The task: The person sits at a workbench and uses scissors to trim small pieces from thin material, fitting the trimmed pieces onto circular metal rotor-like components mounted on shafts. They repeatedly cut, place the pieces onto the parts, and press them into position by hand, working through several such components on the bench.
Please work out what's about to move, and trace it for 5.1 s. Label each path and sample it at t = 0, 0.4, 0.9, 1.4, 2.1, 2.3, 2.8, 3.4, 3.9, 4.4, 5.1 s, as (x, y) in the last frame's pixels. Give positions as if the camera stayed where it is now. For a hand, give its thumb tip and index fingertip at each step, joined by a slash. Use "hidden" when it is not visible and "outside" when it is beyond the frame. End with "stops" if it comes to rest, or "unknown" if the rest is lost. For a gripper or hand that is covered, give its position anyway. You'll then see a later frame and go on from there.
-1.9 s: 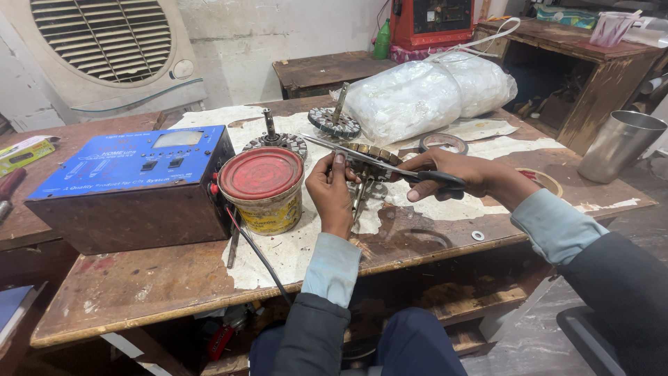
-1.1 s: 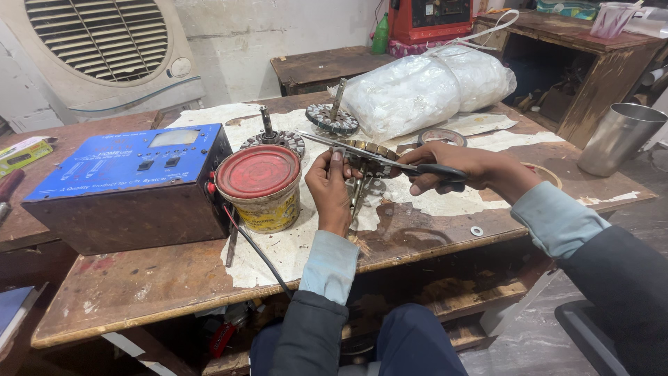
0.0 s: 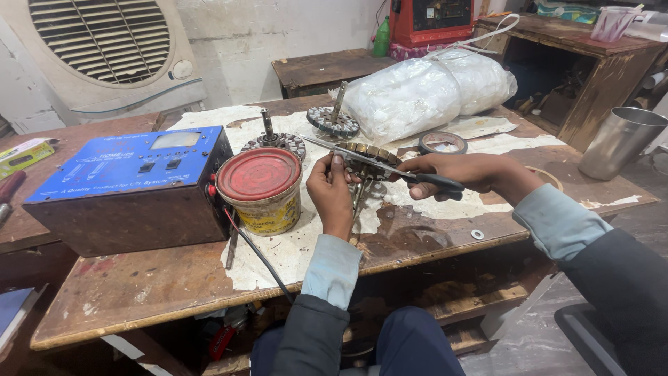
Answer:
black-handled scissors: (402, 172) (400, 172) (399, 170) (403, 171) (413, 146) (419, 172) (419, 172) (387, 118) (392, 160) (398, 156) (398, 158)
round metal rotor on a shaft: (369, 163) (368, 163) (367, 162) (367, 163) (372, 163) (375, 162) (379, 165) (378, 165) (382, 168) (391, 173) (389, 173)
right hand: (409, 193)/(396, 177) (409, 194)/(396, 177) (406, 204)/(390, 182) (410, 203)/(396, 178) (406, 177)/(411, 153) (427, 201)/(430, 187) (423, 183)/(399, 162) (392, 141)/(383, 127) (401, 191)/(379, 143) (423, 198)/(397, 160) (421, 197)/(396, 161)

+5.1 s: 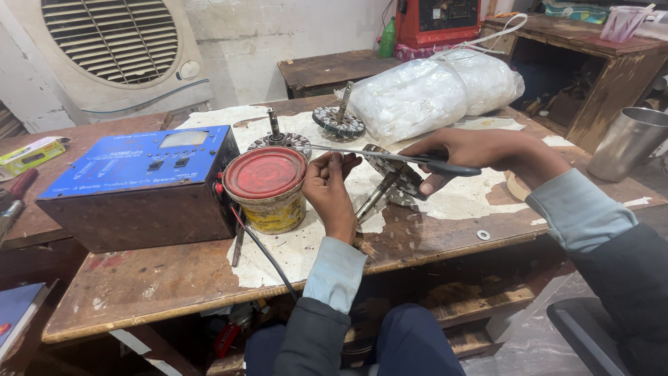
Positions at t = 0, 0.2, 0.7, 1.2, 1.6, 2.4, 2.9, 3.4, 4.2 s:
black-handled scissors: (403, 158) (401, 157) (401, 158) (400, 157) (401, 158) (411, 153) (430, 175) (417, 192) (417, 192)
round metal rotor on a shaft: (395, 173) (395, 173) (395, 173) (396, 172) (395, 172) (395, 174) (407, 184) (414, 191) (388, 176)
small white insulation piece: hidden hidden hidden (340, 154) (339, 153) (341, 152) (347, 154) (391, 161) (360, 154)
left hand: (336, 156)/(337, 155) (336, 156)/(339, 153) (338, 155)/(341, 154) (338, 154)/(342, 154) (337, 155)/(341, 155) (339, 156)/(343, 155) (347, 155)/(346, 145) (387, 166)/(390, 161) (359, 157)/(356, 147)
right hand: (426, 198)/(401, 161) (424, 196)/(401, 161) (425, 198)/(404, 160) (423, 196)/(403, 163) (424, 199)/(399, 165) (424, 198)/(399, 161) (437, 196)/(436, 184) (441, 217)/(416, 175) (405, 167)/(408, 162)

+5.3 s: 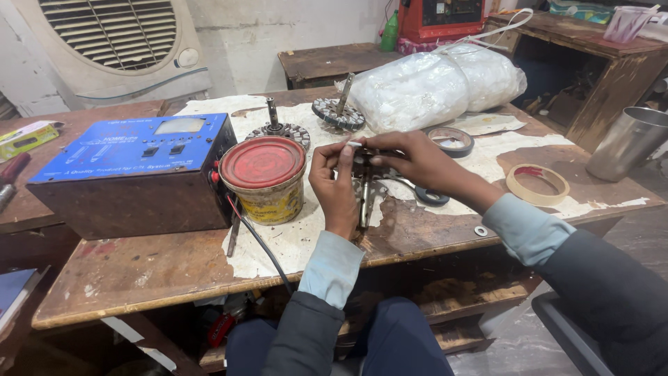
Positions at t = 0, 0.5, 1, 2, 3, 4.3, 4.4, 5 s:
right hand: (374, 164)/(362, 141) (340, 158)/(329, 142) (349, 140)/(346, 136) (354, 154)/(353, 142) (356, 152)/(355, 139) (376, 167)/(355, 148) (376, 167)/(356, 148) (357, 147)/(351, 135)

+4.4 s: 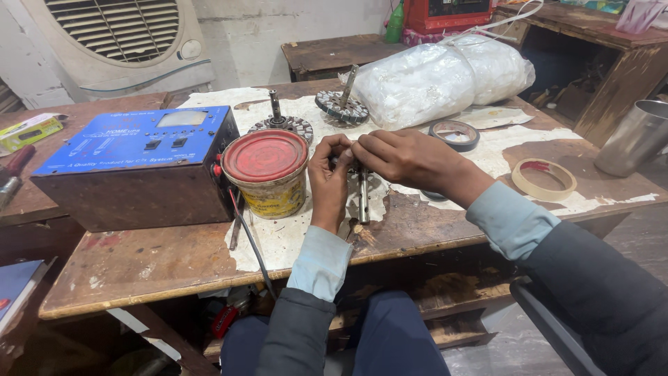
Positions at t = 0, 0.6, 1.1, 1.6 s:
right hand: (379, 161)/(359, 142) (360, 141)/(354, 129) (368, 136)/(359, 129) (369, 145)/(365, 140)

